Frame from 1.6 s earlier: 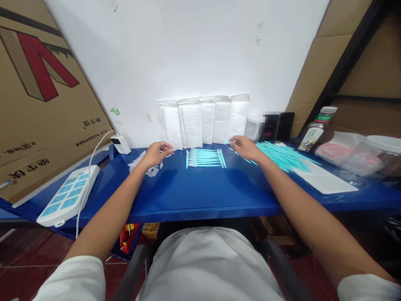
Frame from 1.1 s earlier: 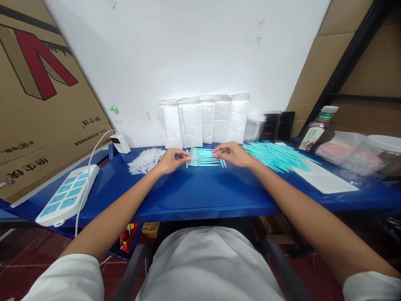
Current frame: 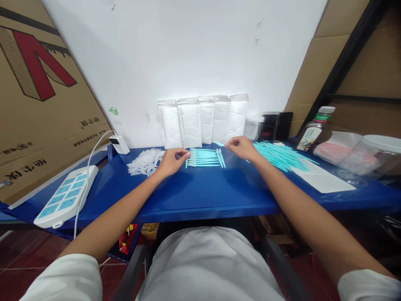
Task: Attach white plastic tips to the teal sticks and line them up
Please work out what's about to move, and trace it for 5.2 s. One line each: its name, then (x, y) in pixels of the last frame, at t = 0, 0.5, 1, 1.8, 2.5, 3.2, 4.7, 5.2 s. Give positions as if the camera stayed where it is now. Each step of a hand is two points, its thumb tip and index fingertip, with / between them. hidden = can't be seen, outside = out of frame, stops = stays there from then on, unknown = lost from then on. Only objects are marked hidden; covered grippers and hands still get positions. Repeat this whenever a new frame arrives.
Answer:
teal stick: (222, 145) (230, 155) (230, 161) (226, 160) (226, 160) (226, 160) hidden hidden
white plastic tip: (217, 142) (225, 151) (223, 152) (222, 151) (222, 151) (222, 151) hidden hidden
teal stick: hidden hidden hidden (235, 152) (235, 143) (222, 143) (209, 154) (210, 154)
white plastic tip: hidden hidden hidden hidden (168, 154) (173, 172) (183, 169) (183, 178)
left hand: (192, 154)/(191, 155) (189, 154)/(188, 156) (189, 155)/(189, 157) (176, 153)/(175, 154) (170, 158)/(168, 157) (175, 157)/(173, 160) (189, 162)/(194, 163) (187, 181)/(182, 176)
right hand: (224, 146)/(226, 149) (230, 153)/(230, 153) (226, 155)/(228, 156) (234, 150)/(237, 151) (235, 148)/(238, 154) (227, 145)/(226, 146) (211, 153)/(212, 159) (212, 154)/(212, 159)

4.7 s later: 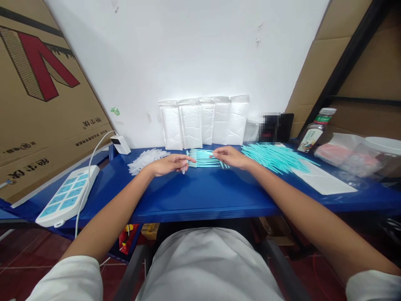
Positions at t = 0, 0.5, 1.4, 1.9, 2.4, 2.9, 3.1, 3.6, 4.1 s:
white plastic tip: (184, 170) (184, 179) (189, 166) (191, 164) (192, 162) (191, 157) (191, 156) (192, 157) (195, 157)
left hand: (190, 163)/(195, 164) (188, 182)/(183, 177) (193, 170)/(190, 169) (193, 168)/(193, 164) (193, 166)/(193, 165) (192, 161)/(190, 160) (192, 159)/(190, 158) (193, 160)/(192, 159) (196, 160)/(194, 158)
right hand: (212, 154)/(212, 159) (212, 155)/(213, 160) (211, 158)/(208, 159) (211, 163)/(207, 161) (211, 163)/(208, 162) (212, 161)/(209, 160) (212, 160)/(209, 159) (212, 160)/(209, 159) (206, 161)/(204, 160)

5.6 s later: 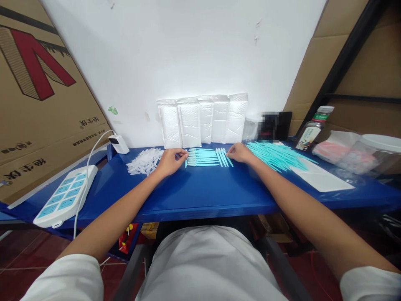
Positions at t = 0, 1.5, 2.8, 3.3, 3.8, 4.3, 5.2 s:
teal stick: hidden (242, 155) (204, 157) (201, 160) (228, 146) (232, 160) (230, 159)
white plastic tip: hidden (164, 163) (190, 155) (193, 160) (223, 144) (229, 151) (227, 150)
left hand: (189, 155)/(189, 156) (166, 166)/(158, 168) (191, 156)/(188, 155) (196, 161)/(191, 160) (191, 151)/(188, 153) (189, 152)/(187, 154) (172, 147)/(173, 148)
right hand: (227, 155)/(229, 156) (236, 144)/(239, 148) (208, 161)/(206, 160) (202, 163)/(200, 163) (227, 149)/(228, 151) (231, 154)/(232, 156) (244, 154)/(249, 151)

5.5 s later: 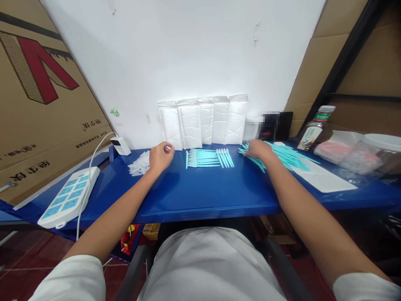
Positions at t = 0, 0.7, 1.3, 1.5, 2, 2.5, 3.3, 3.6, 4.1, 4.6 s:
teal stick: (244, 153) (238, 140) (233, 140) (232, 140) (226, 141) (209, 155) (206, 159) (204, 161) (196, 157) (181, 164)
white plastic tip: hidden hidden hidden hidden (177, 156) (191, 158) (193, 160) (196, 162) (187, 151) (178, 153)
left hand: (173, 149)/(173, 149) (161, 156)/(161, 154) (165, 160)/(160, 158) (167, 160)/(161, 162) (177, 156)/(177, 159) (194, 160)/(192, 160) (196, 161)/(194, 161) (197, 163)/(195, 163) (201, 161)/(201, 160) (183, 155)/(177, 163)
right hand: (245, 155)/(249, 151) (240, 139)/(241, 141) (234, 141)/(234, 143) (234, 142)/(234, 143) (228, 141)/(226, 146) (211, 158)/(211, 158) (209, 160)/(208, 160) (205, 161)/(205, 162) (200, 157)/(201, 165) (217, 145)/(217, 151)

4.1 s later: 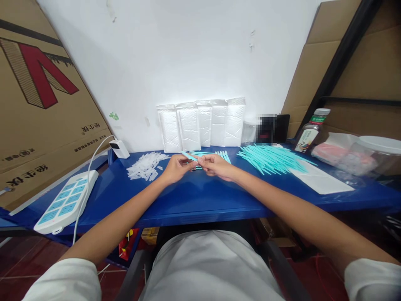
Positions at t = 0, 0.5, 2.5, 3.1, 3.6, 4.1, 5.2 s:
teal stick: (194, 160) (180, 166) (184, 165) stops
white plastic tip: (185, 154) (176, 155) (183, 154) stops
teal stick: hidden hidden (242, 150) (227, 144) (209, 156) (205, 159) (198, 162)
white plastic tip: hidden hidden (160, 158) (165, 166) (189, 159) (192, 161) (187, 156)
left hand: (200, 164)/(200, 163) (182, 158)/(175, 166) (161, 160)/(160, 160) (168, 170)/(163, 169) (190, 161)/(189, 161) (192, 164)/(192, 164) (196, 159)/(194, 160)
right hand: (198, 160)/(200, 168) (216, 148)/(215, 153) (242, 149)/(244, 150) (227, 144)/(227, 149) (210, 159)/(212, 158) (208, 164)/(209, 162) (199, 160)/(201, 167)

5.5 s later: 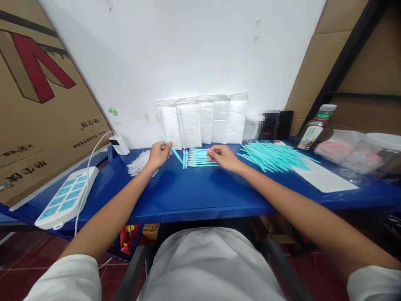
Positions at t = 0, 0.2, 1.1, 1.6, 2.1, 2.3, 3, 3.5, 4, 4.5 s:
teal stick: (176, 155) (177, 160) (182, 157) (178, 164) (183, 162) stops
white plastic tip: (167, 142) (174, 150) hidden hidden (181, 153) stops
teal stick: hidden hidden hidden hidden hidden (244, 157) (244, 157) (240, 158) (237, 143) (227, 145)
left hand: (175, 141)/(171, 150) (179, 148)/(172, 157) (181, 162)/(176, 164) (180, 158)/(176, 161) (182, 157)/(181, 158) (182, 157)/(181, 158) (158, 155)/(155, 155) (169, 156)/(167, 156) (167, 156)/(167, 156) (179, 152)/(176, 153)
right hand: (205, 150)/(208, 157) (208, 149)/(211, 156) (211, 149)/(213, 156) (213, 148)/(215, 155) (220, 142)/(221, 148) (233, 138)/(234, 141) (242, 157)/(246, 155) (243, 159)/(246, 159) (238, 146)/(239, 147) (227, 141)/(226, 148)

